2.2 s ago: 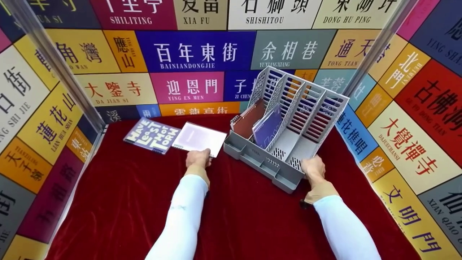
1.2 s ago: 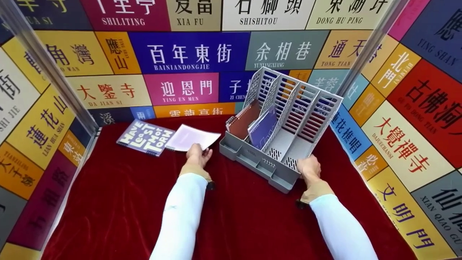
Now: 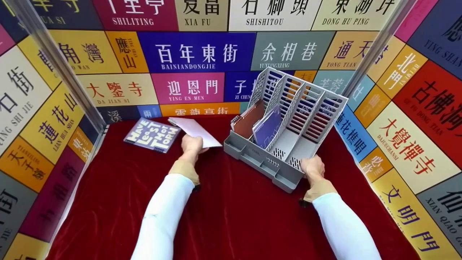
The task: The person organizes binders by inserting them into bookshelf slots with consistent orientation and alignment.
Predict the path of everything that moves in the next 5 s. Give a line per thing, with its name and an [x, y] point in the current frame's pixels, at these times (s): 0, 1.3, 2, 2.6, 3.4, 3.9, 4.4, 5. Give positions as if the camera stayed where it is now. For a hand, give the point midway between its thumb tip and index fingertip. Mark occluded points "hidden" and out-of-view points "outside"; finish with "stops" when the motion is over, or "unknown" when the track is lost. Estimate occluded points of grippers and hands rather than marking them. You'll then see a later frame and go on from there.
pale pink notebook: [198, 131] [204, 121] [226, 118] [239, 118] [271, 121] [283, 123] [288, 122] [292, 125]
left hand: [203, 136] [204, 129] [223, 126] [234, 125] [261, 128] [273, 129] [279, 128] [284, 129]

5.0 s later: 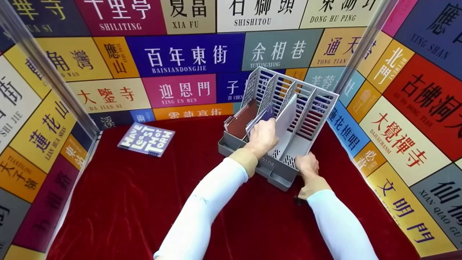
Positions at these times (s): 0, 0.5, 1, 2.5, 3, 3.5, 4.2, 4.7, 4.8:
pale pink notebook: [284, 123] [283, 126] [281, 133] stops
left hand: [277, 128] [276, 132] [275, 138] [275, 134] [271, 138] [265, 133] [234, 127] [198, 130] [192, 132]

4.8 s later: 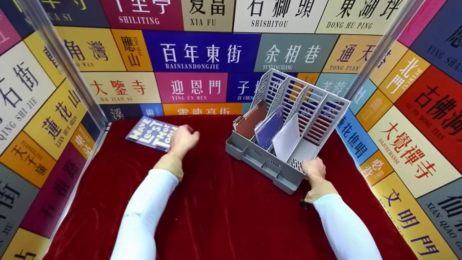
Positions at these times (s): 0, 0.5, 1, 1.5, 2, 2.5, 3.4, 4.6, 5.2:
left hand: [201, 129] [174, 142] [166, 149] [169, 150] [169, 149] [168, 150] [155, 147] [152, 138] [162, 136]

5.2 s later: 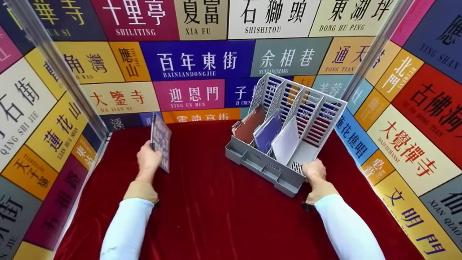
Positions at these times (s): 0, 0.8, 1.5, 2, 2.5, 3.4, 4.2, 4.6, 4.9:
purple spiral notebook with large white lettering: [161, 142] [176, 137] [196, 131] [221, 130] [248, 129] [282, 134] [292, 127] [295, 131] [294, 134]
left hand: [161, 144] [174, 138] [194, 131] [216, 129] [241, 126] [273, 131] [285, 127] [289, 135] [290, 140]

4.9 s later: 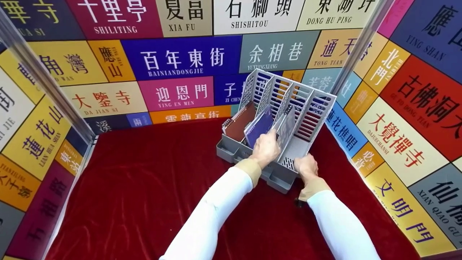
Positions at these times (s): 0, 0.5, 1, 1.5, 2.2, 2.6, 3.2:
left hand: [281, 136] [276, 145] [272, 142] [272, 141] [270, 141] [268, 143] [250, 149]

